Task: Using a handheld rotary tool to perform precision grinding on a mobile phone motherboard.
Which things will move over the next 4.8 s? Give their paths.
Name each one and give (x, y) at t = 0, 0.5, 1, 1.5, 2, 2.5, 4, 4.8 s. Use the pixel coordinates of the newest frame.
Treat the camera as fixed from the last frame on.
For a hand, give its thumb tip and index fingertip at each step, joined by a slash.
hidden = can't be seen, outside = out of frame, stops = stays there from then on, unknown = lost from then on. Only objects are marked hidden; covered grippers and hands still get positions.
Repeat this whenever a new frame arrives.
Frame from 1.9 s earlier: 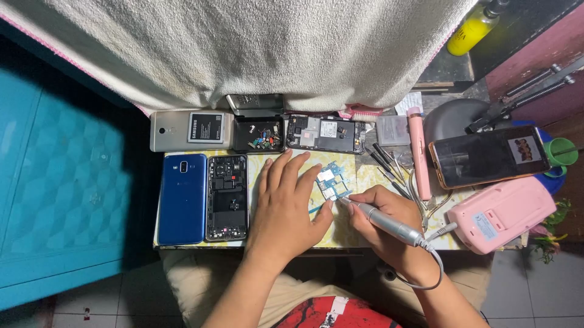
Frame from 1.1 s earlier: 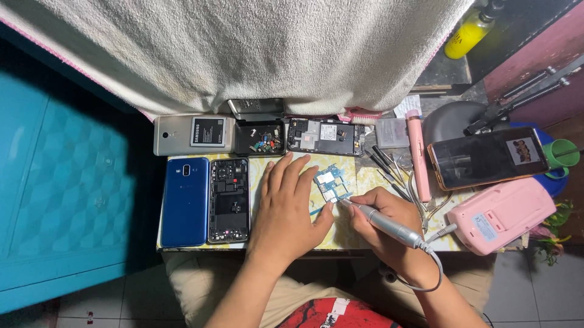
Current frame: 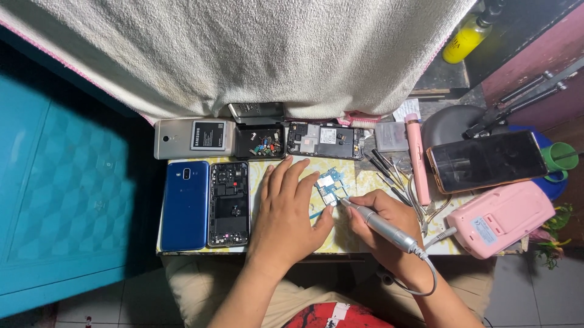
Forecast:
silver handheld rotary tool: (383, 227) (380, 226) (379, 226) (390, 227) (395, 223) (400, 223) (398, 190) (396, 190)
left hand: (328, 207)/(316, 174) (328, 208)/(316, 174) (327, 208)/(316, 174) (328, 208)/(317, 174) (327, 212)/(317, 172) (325, 213)/(322, 175) (322, 209)/(316, 162) (322, 209)/(309, 159)
right hand: (349, 214)/(352, 205) (348, 215)/(350, 205) (349, 215)/(351, 205) (357, 208)/(358, 204) (363, 199)/(374, 189) (355, 205)/(358, 215) (354, 182)/(358, 194) (349, 183)/(353, 191)

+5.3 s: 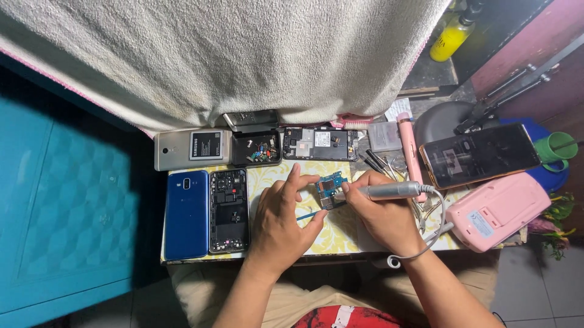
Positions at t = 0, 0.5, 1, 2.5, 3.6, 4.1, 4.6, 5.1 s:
silver handheld rotary tool: (389, 190) (394, 204) (406, 206) (381, 233) (379, 232) stops
blue phone motherboard: (331, 191) (336, 196) (335, 215) (332, 207) stops
left hand: (319, 212)/(296, 164) (324, 218)/(309, 162) (304, 228)/(336, 187) (335, 229)/(299, 176) (334, 232)/(305, 180) (333, 231)/(304, 207) stops
right hand: (343, 186)/(348, 194) (359, 186)/(361, 182) (375, 185)/(373, 178) (352, 229)/(352, 220) stops

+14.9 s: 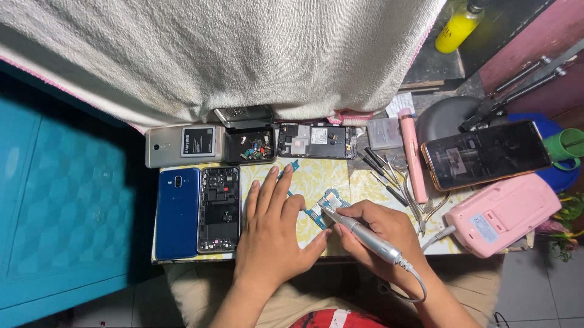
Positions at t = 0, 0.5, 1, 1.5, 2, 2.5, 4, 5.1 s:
left hand: (326, 233)/(302, 212) (329, 235)/(303, 209) (331, 232)/(309, 208) (400, 273)/(381, 238) (327, 233)/(304, 184) (321, 232)/(304, 190) (324, 231)/(310, 205) (324, 232)/(310, 205)

